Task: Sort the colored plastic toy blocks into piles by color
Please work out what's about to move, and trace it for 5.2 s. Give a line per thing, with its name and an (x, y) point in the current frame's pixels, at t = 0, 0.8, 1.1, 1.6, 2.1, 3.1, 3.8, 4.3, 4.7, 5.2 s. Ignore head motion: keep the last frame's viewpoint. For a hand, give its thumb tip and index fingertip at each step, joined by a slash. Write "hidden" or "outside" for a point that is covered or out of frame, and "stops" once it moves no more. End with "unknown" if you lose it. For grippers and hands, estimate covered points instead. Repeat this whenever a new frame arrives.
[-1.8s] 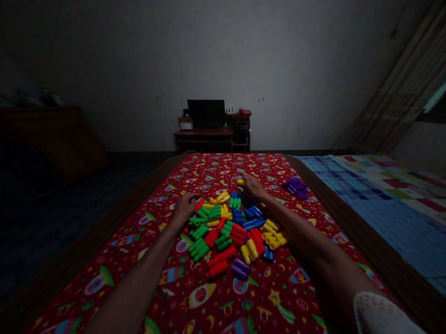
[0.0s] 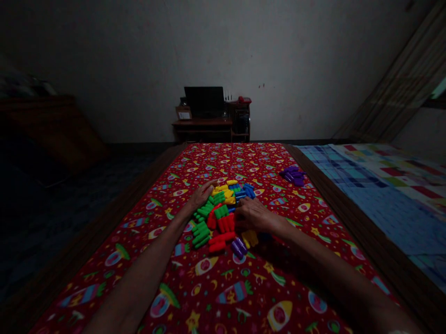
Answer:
purple plastic block: (239, 248) (239, 248) (239, 248) (239, 248) (238, 244) (287, 173) hidden hidden hidden hidden
small purple plastic block: (238, 212) (282, 175) (293, 180) hidden hidden hidden hidden hidden hidden hidden
blue plastic block: hidden hidden hidden hidden hidden (248, 187) (249, 185) (254, 180) (258, 177) (263, 172)
blue plastic block: hidden hidden hidden hidden hidden hidden hidden (250, 193) (257, 176) (258, 183)
right hand: (236, 226)/(238, 220) (281, 173)/(278, 174) (294, 176)/(293, 173) (237, 235)/(238, 235) (239, 239)/(233, 238) (290, 170)/(283, 164) (247, 186)/(250, 191) unknown

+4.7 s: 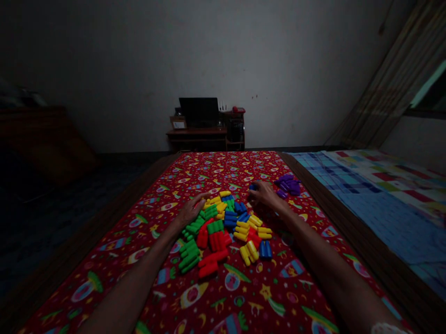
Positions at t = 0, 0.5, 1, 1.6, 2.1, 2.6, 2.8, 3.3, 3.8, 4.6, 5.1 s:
blue plastic block: (227, 199) (227, 199) (227, 199) (227, 199) (228, 199) (239, 195) (239, 201) (232, 188) (245, 186) hidden hidden
green plastic block: (230, 203) (230, 203) (230, 203) (230, 203) (231, 203) (238, 205) (236, 209) (227, 196) (217, 199) (219, 204) (223, 204)
blue plastic block: (240, 208) (237, 207) (257, 199) (253, 185) (256, 186) hidden hidden hidden hidden hidden hidden
blue plastic block: hidden hidden (243, 219) (243, 219) (243, 219) (243, 219) (243, 219) (243, 219) (243, 219) (242, 208) (247, 193)
left hand: (207, 200)/(211, 197) (207, 200)/(210, 197) (206, 200)/(210, 197) (206, 200)/(211, 197) (206, 200)/(211, 197) (207, 200)/(210, 197) (207, 200)/(211, 197) (223, 198)/(225, 194) (222, 202)/(220, 206) (222, 204)/(225, 194) (232, 234)/(235, 217)
right hand: (249, 192)/(249, 187) (238, 213)/(235, 211) (255, 191)/(254, 191) (248, 189)/(248, 177) (226, 208)/(223, 200) (238, 193)/(237, 192) (239, 202)/(240, 206) (235, 188)/(229, 189) (244, 186)/(243, 190) (244, 213)/(240, 210) (254, 186)/(249, 181)

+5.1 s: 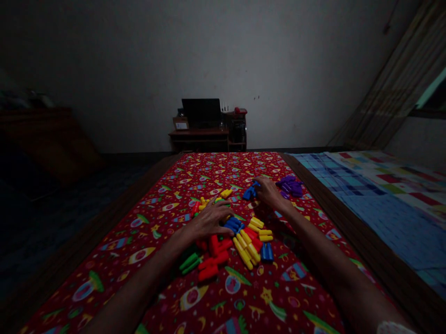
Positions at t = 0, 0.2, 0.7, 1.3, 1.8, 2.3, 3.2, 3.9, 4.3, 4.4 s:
blue plastic block: (233, 225) (228, 210) (259, 183) hidden hidden hidden hidden hidden hidden hidden
blue plastic block: hidden hidden (235, 229) (235, 229) (235, 229) (265, 183) hidden hidden hidden hidden
left hand: (233, 235)/(235, 218) (232, 218)/(230, 207) (221, 204)/(224, 202) (219, 204)/(223, 204) (217, 203)/(221, 205) (211, 201)/(214, 202) stops
right hand: (255, 187)/(250, 182) (230, 207)/(229, 209) (261, 184)/(256, 179) (239, 228)/(235, 228) (240, 228)/(241, 228) (265, 181)/(263, 184) (281, 192)/(280, 190) (295, 179)/(294, 177) (252, 188)/(250, 182) (242, 198)/(238, 189)

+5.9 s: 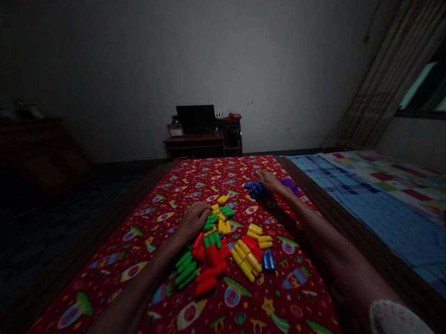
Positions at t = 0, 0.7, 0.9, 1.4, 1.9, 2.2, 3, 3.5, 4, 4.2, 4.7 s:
blue plastic block: (268, 262) (266, 261) (272, 244) (263, 185) hidden hidden hidden hidden hidden hidden hidden
yellow plastic block: hidden hidden hidden hidden hidden hidden hidden hidden (230, 228) (231, 229) (259, 210)
heap of mixed-color plastic blocks: (217, 246) (217, 246) (217, 246) (217, 246) (217, 246) (217, 246) (218, 246) (213, 240) (214, 234) (211, 232) (202, 236)
left hand: (209, 210)/(212, 212) (209, 209)/(212, 212) (209, 209)/(212, 212) (208, 210)/(212, 212) (208, 209)/(213, 212) (208, 210)/(212, 212) (207, 206)/(212, 204) (226, 235)/(233, 224) (204, 236)/(209, 225) (201, 223)/(205, 215) (187, 219)/(193, 217)
right hand: (253, 171)/(256, 181) (272, 265)/(262, 246) (272, 249)/(267, 242) (263, 185)/(266, 188) (245, 187)/(241, 183) (253, 180)/(249, 177) (258, 261)/(248, 228) (223, 272)/(218, 235) (236, 220)/(230, 214) (229, 236)/(224, 227) (257, 212)/(257, 212)

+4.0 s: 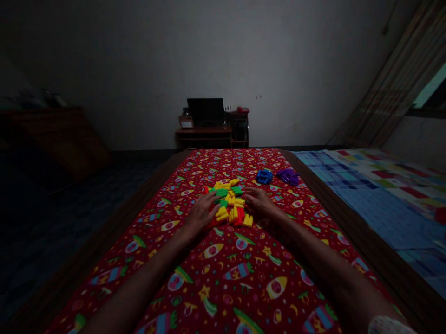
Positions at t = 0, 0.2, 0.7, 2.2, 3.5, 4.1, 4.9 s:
yellow plastic block: (238, 202) (239, 203) (262, 191) (267, 190) hidden (297, 194) hidden
yellow plastic block: (248, 220) (248, 220) (248, 220) hidden (271, 190) (295, 194) (296, 190)
heap of mixed-color plastic blocks: (227, 203) (225, 202) (218, 202) stops
left hand: (219, 205)/(222, 199) (216, 197)/(218, 192) (206, 192)/(209, 193) stops
right hand: (244, 196)/(239, 192) (238, 208)/(234, 202) (261, 192)/(261, 193) (227, 231)/(225, 222) (270, 195)/(268, 187) (293, 199)/(292, 189) (295, 200)/(292, 203)

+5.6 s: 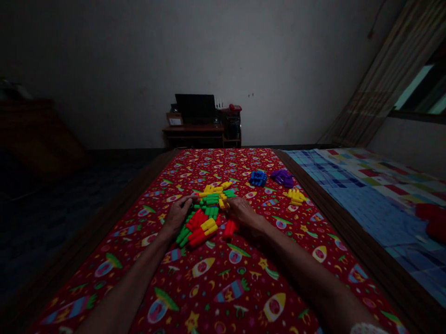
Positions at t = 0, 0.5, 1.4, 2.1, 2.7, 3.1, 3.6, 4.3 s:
yellow plastic block: (222, 203) (263, 193) (293, 195) hidden hidden hidden hidden hidden
yellow plastic block: (210, 226) (210, 226) (209, 226) (242, 203) (292, 191) hidden hidden hidden
yellow plastic block: hidden (231, 201) (231, 201) (231, 201) (231, 201) (229, 200) (286, 193) hidden
left hand: (195, 199)/(198, 198) (194, 199)/(198, 199) (200, 213)/(204, 209) (207, 231)/(207, 221) (209, 236)/(209, 227) (208, 236)/(212, 227) (205, 234)/(211, 224) (204, 234)/(210, 224)
right hand: (227, 211)/(225, 210) (269, 197)/(264, 196) (292, 204)/(288, 204) (245, 211)/(238, 201) (287, 189)/(288, 184) (228, 205)/(231, 202) (286, 197)/(281, 192) (233, 194)/(227, 191)

